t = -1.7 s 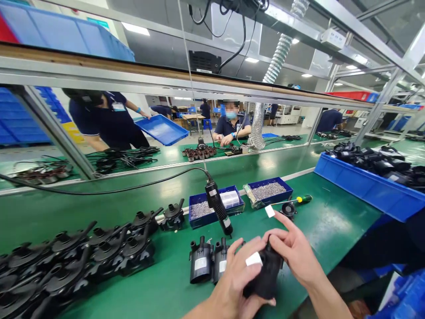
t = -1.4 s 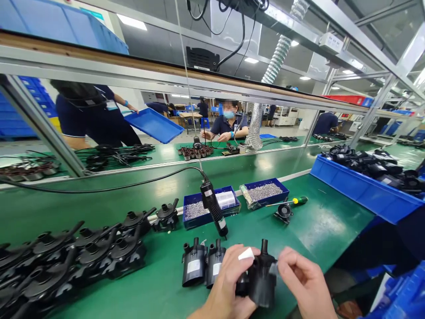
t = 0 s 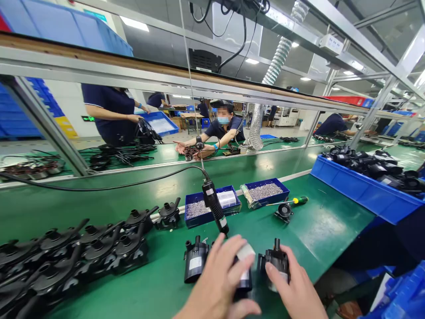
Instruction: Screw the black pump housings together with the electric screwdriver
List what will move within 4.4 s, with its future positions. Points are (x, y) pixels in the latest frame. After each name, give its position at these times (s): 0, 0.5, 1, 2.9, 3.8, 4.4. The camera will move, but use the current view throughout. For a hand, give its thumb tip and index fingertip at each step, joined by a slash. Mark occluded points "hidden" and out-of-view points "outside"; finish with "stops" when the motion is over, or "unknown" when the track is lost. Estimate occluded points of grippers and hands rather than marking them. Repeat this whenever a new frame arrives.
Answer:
black pump housing: (276, 267) (243, 262) outside hidden hidden hidden
black pump housing: (284, 213) (284, 213) (284, 213) (274, 234) (227, 271) (228, 273)
small white label: (245, 252) hidden hidden hidden hidden (237, 272)
right hand: (269, 267)/(272, 250) (237, 284)/(246, 253) outside (275, 219)/(276, 212) unknown

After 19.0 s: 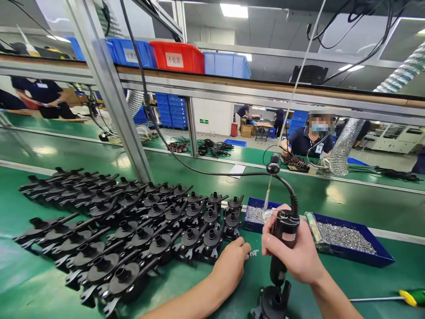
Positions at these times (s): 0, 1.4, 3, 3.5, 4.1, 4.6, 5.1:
black electric screwdriver: (283, 246) (288, 264) (281, 243) (282, 251) (287, 249) (296, 250) (294, 251)
left hand: (243, 255)/(250, 258) (255, 301)/(258, 295) (272, 314)/(257, 295) (269, 308)/(257, 289) (266, 264)/(265, 265) (246, 257)/(249, 268) (243, 255)/(248, 260)
right hand: (265, 231)/(272, 228) (269, 240)/(278, 233) (264, 228)/(272, 225) (265, 232)/(275, 224) (266, 241)/(271, 226) (275, 233)/(279, 222) (274, 234)/(278, 224)

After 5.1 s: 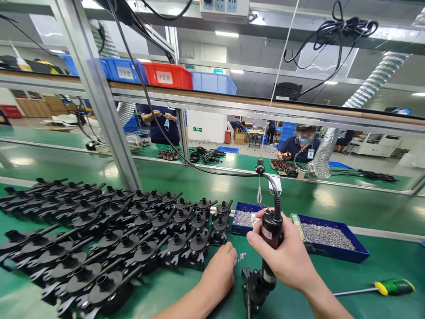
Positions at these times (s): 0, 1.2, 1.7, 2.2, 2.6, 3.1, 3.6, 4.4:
black electric screwdriver: (270, 246) (280, 251) (272, 247) (264, 246) (265, 248) (283, 238) (270, 240) (270, 244)
black pump housing with bracket: (255, 289) (264, 302) (264, 301) (264, 300) (264, 300) (254, 287) (254, 287) (248, 291)
left hand: (230, 259)/(236, 263) (266, 294)/(245, 289) unknown
right hand: (250, 230)/(256, 222) (259, 229)/(266, 227) (255, 236)/(261, 229) (246, 232)/(253, 227) (246, 238)/(252, 231) (266, 221)/(271, 221) (257, 227)/(263, 225) (257, 234)/(261, 233)

